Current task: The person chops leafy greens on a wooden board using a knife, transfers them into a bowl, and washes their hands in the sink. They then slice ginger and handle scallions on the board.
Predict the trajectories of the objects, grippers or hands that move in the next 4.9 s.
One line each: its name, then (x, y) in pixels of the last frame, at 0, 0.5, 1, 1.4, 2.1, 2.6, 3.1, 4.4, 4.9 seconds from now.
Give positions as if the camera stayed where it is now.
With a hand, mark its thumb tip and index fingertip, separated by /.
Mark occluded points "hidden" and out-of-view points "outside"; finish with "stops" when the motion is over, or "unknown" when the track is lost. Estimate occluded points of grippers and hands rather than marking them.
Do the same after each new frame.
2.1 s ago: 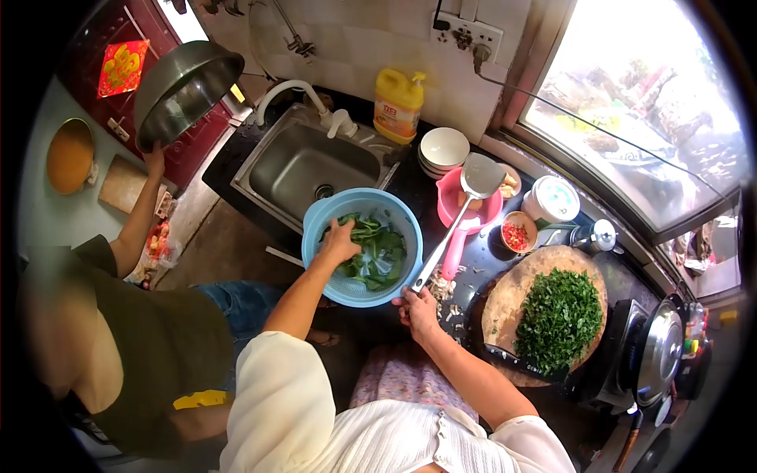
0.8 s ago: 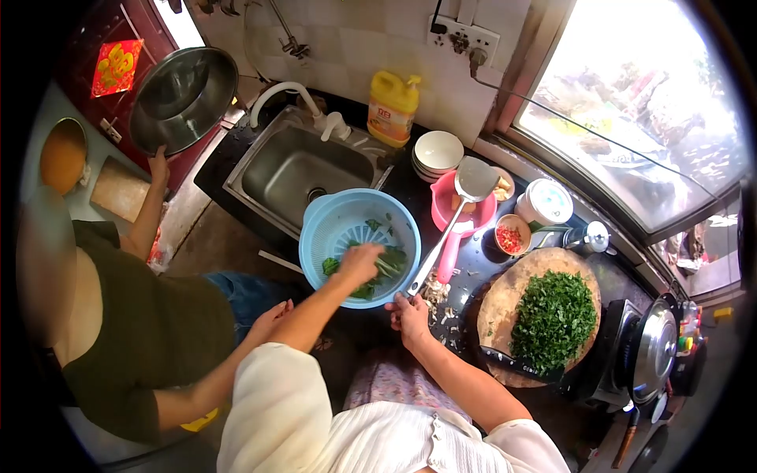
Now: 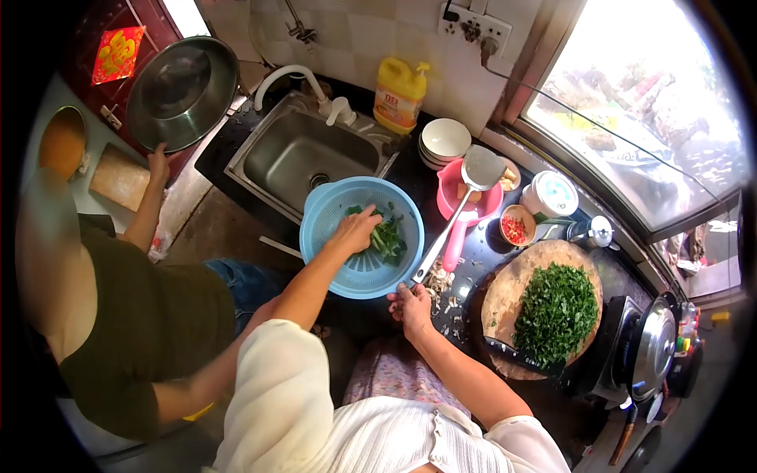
bunch of leafy greens: (383, 238) (380, 256) (360, 232) (488, 285) (611, 325) (615, 336) (608, 332) (588, 347) (581, 344)
steel cleaver: (522, 358) (522, 358) (522, 358) (522, 358) (522, 358) (522, 358) (522, 358) (555, 324) (554, 326)
left hand: (366, 230)/(380, 221) (382, 260)/(400, 241) (360, 230)/(361, 217) (495, 291)/(501, 264) (604, 345)/(609, 317) (623, 328)/(620, 307) (598, 304)/(598, 305) (550, 358)/(548, 342) (549, 361)/(548, 346)
right hand: (400, 283)/(401, 287) (399, 283)/(401, 288) (398, 294)/(398, 298) (528, 289)/(523, 269) (610, 328)/(604, 317) (608, 332)/(609, 318) (607, 336)/(609, 325) (584, 354)/(598, 342) (574, 347)/(584, 341)

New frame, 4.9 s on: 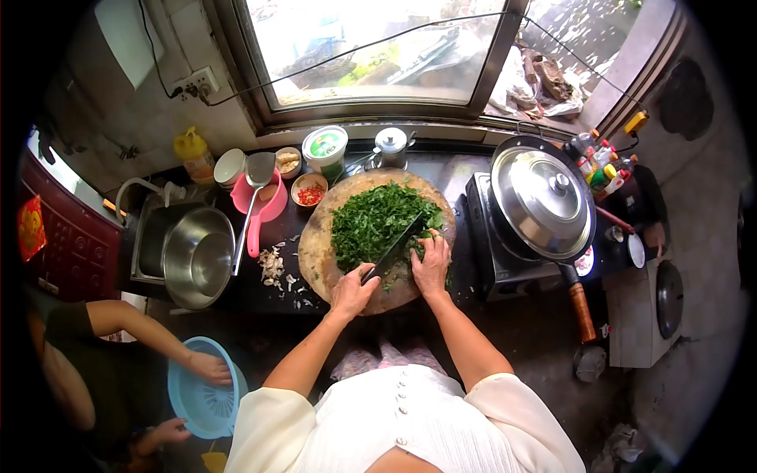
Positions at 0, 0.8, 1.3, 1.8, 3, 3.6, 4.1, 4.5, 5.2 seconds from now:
steel cleaver: (396, 247) (396, 257) (413, 245) (407, 230) (392, 222) (402, 255) (404, 244) (404, 251) (408, 255)
left hand: (377, 278)/(372, 267) (389, 286)/(382, 275) (400, 275)/(399, 268) (391, 264)/(383, 255) (377, 264)/(369, 253) (383, 282)/(382, 278) (384, 271)/(385, 268) (384, 282)/(382, 276) (388, 281)/(386, 276)
right hand: (415, 252)/(421, 240) (434, 247)/(443, 231) (431, 256)/(432, 248) (438, 260)/(433, 243) (422, 261)/(426, 246) (421, 256)/(424, 248) (419, 256)/(421, 250) (424, 259)/(420, 246) (425, 256)/(424, 252)

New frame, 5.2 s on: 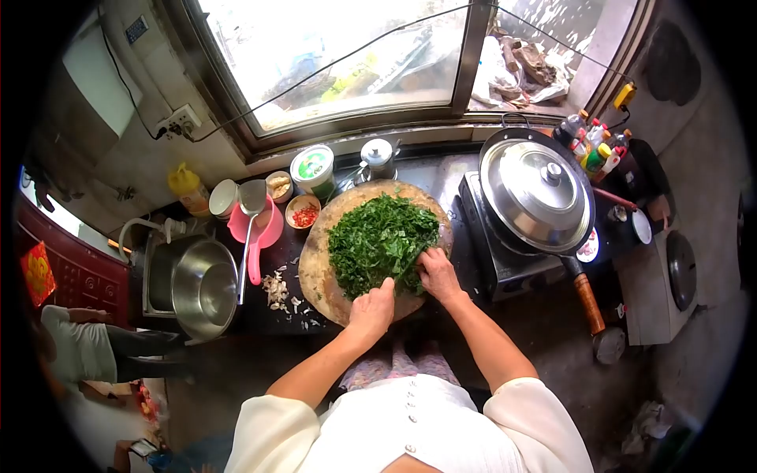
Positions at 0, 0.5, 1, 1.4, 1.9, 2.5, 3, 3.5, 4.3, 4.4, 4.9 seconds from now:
steel cleaver: (407, 265) (412, 261) (400, 250) (406, 251) (411, 252) (415, 250) (386, 235) (370, 236) (397, 266) (401, 262) (404, 269)
left hand: (387, 295)/(385, 290) (392, 295)/(389, 289) (387, 288)/(379, 285) (388, 286)/(384, 283) (393, 290)/(388, 287) (396, 283)/(391, 280) (372, 273)/(363, 266) (359, 278)/(350, 268) (373, 301)/(373, 296) (378, 297)/(378, 292) (379, 302)/(376, 299)
right hand: (423, 265)/(421, 261) (426, 264)/(425, 261) (420, 276)/(418, 266) (422, 272)/(420, 266) (423, 271)/(419, 267) (425, 275)/(422, 269) (424, 277)/(418, 269) (417, 273)/(407, 256) (417, 283)/(411, 272) (417, 281)/(414, 272) (413, 279)/(416, 276)

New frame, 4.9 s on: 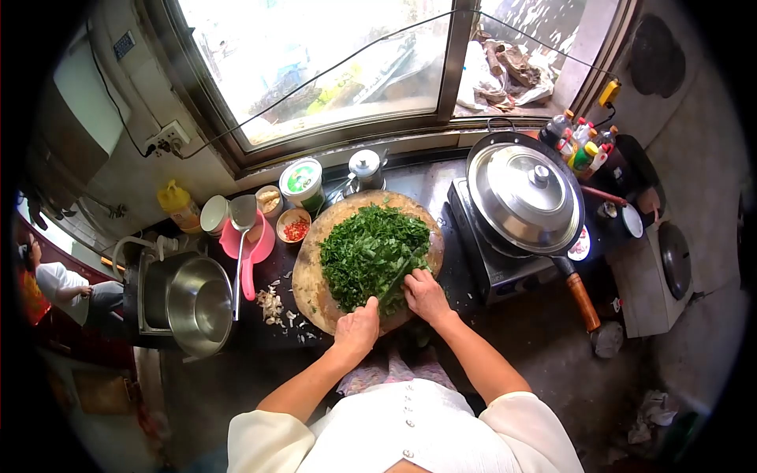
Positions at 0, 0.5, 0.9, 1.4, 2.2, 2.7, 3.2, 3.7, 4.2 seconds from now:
steel cleaver: (396, 279) (394, 277) (403, 264) (379, 259) (408, 261) (408, 267) (411, 265) stops
left hand: (374, 313)/(370, 310) (377, 308)/(370, 304) (384, 299)/(377, 295) (364, 296)/(355, 289) (391, 291)/(385, 290) (390, 300)/(385, 296) stops
right hand: (406, 288)/(408, 285) (412, 286)/(409, 277) (404, 289)/(409, 281) (406, 286)/(405, 271) (418, 272)/(420, 265) (417, 279)/(417, 266) (425, 276)/(420, 268) stops

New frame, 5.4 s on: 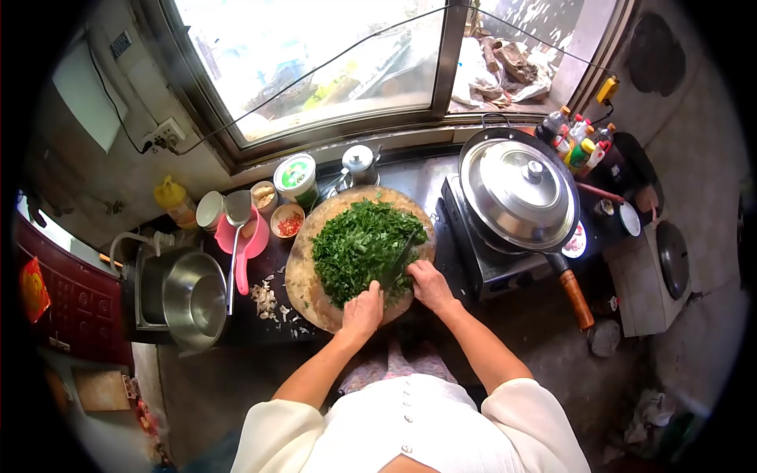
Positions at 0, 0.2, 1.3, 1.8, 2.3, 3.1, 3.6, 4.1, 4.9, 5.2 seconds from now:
bunch of leafy greens: (401, 271) (398, 272) (402, 278) (402, 278) (383, 285) (386, 284) (387, 284) stops
steel cleaver: (399, 260) (398, 266) (400, 267) (404, 280) (367, 266) (384, 260) (387, 265) (389, 268) (377, 278) (389, 281)
left hand: (382, 293)/(375, 289) (382, 301)/(376, 299) (383, 300)/(376, 297) (382, 308)/(377, 305) (348, 299)/(340, 297) (361, 291)/(355, 288) (363, 299)/(357, 297) (369, 300)/(360, 299) (356, 312)/(347, 310) (371, 314)/(364, 314)
right hand: (418, 277)/(410, 271) (415, 279)/(408, 272) (416, 292)/(410, 288) (420, 290)/(418, 284) (381, 275)/(415, 257) (398, 281)/(397, 272) (401, 282)/(402, 275) (405, 287)/(403, 282) (398, 286)/(399, 277) (404, 290)/(403, 284)

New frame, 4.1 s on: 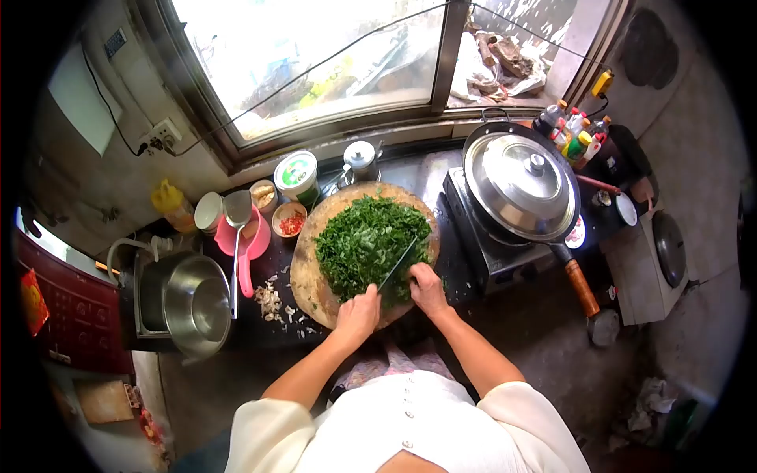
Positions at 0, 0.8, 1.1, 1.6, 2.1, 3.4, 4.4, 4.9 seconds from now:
steel cleaver: (397, 264) (387, 274) (398, 276) (390, 272) (398, 274) (355, 255) (352, 299) (343, 310)
left hand: (378, 297)/(370, 296) (367, 310)/(358, 308) (381, 311)/(374, 311) (373, 307)/(364, 307) (379, 308)/(371, 307) (321, 278)/(359, 295) (328, 325)/(325, 327) (323, 331)/(322, 334)
right hand: (413, 282)/(411, 277) (407, 281)/(407, 272) (412, 285)/(411, 279) (408, 292)/(406, 283) (418, 293)/(416, 288) (341, 301)/(328, 270) (349, 266)/(334, 252) (337, 268)/(326, 252)

